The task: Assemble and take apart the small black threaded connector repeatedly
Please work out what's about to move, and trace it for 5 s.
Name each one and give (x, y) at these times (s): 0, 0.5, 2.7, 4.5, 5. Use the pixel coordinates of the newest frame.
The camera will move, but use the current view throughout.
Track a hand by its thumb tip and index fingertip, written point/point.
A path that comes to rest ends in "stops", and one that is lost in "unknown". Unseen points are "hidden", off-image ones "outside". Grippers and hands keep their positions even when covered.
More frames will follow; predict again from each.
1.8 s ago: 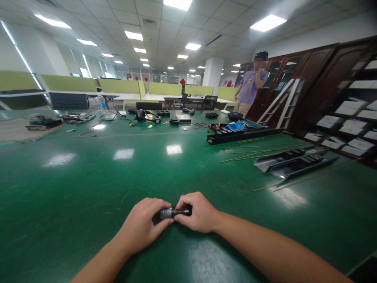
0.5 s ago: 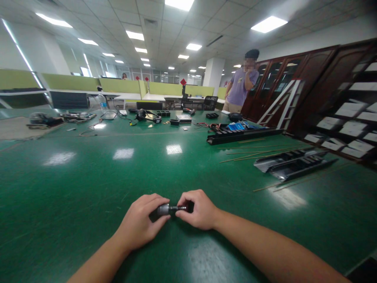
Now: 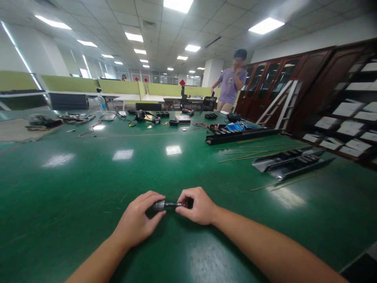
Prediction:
right hand: (178, 211)/(179, 208) (178, 210)/(179, 207) (175, 221)/(176, 215) (177, 233)/(174, 222) (176, 234)/(174, 222)

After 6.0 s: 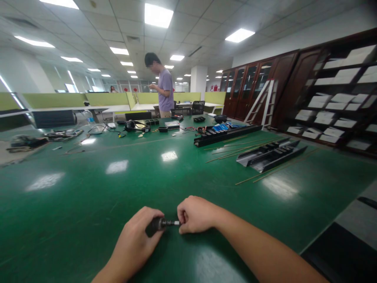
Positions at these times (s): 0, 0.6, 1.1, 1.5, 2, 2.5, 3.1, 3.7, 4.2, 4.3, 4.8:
left hand: (160, 226)/(163, 221) (167, 225)/(166, 215) (165, 226)/(164, 217) (161, 225)/(161, 215) (162, 225)/(162, 212) (162, 225)/(162, 217) (162, 225)/(162, 217) (160, 224)/(161, 216) (160, 223)/(161, 216) stops
right hand: (181, 233)/(183, 227) (176, 233)/(178, 228) (174, 229)/(174, 224) (171, 228)/(167, 214) (171, 225)/(166, 216) (171, 226)/(167, 219) (170, 225)/(168, 220) (171, 227)/(170, 220) (170, 226)/(170, 220) (170, 225)/(170, 219) (171, 223)/(171, 217)

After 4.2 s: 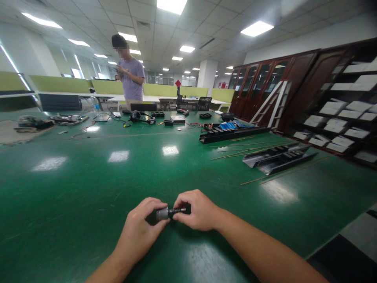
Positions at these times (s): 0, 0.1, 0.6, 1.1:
small black threaded ring: (172, 212) (172, 212) (176, 209) (178, 207)

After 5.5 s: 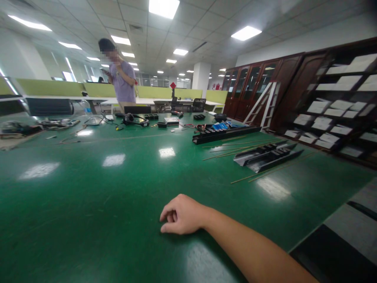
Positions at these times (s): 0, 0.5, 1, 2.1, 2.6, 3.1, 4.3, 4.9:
black and silver connector shaft: hidden hidden hidden (152, 222) (156, 214) (155, 214) (158, 215) (158, 215)
right hand: (162, 234)/(161, 225) (163, 235)/(161, 225) (165, 231)/(163, 221) (166, 225)/(164, 217) (165, 225)/(162, 212) (165, 223)/(162, 211) (165, 221)/(164, 216) (165, 220)/(165, 216)

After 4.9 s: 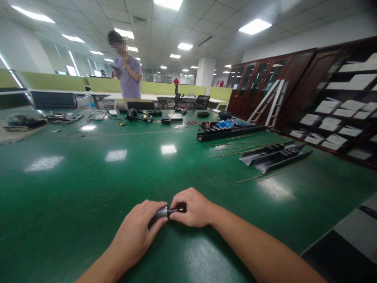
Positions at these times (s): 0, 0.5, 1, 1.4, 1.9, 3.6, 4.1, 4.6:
small black threaded ring: (170, 211) (171, 211) (174, 207) (175, 206) (177, 204) (175, 210) (172, 215) (173, 217)
right hand: (172, 218)/(171, 214) (173, 217)/(172, 213) (174, 215)/(174, 211) (174, 214)/(175, 209) (175, 212)/(176, 208) (172, 218)/(173, 212) (169, 225)/(170, 219) (170, 229)/(174, 222)

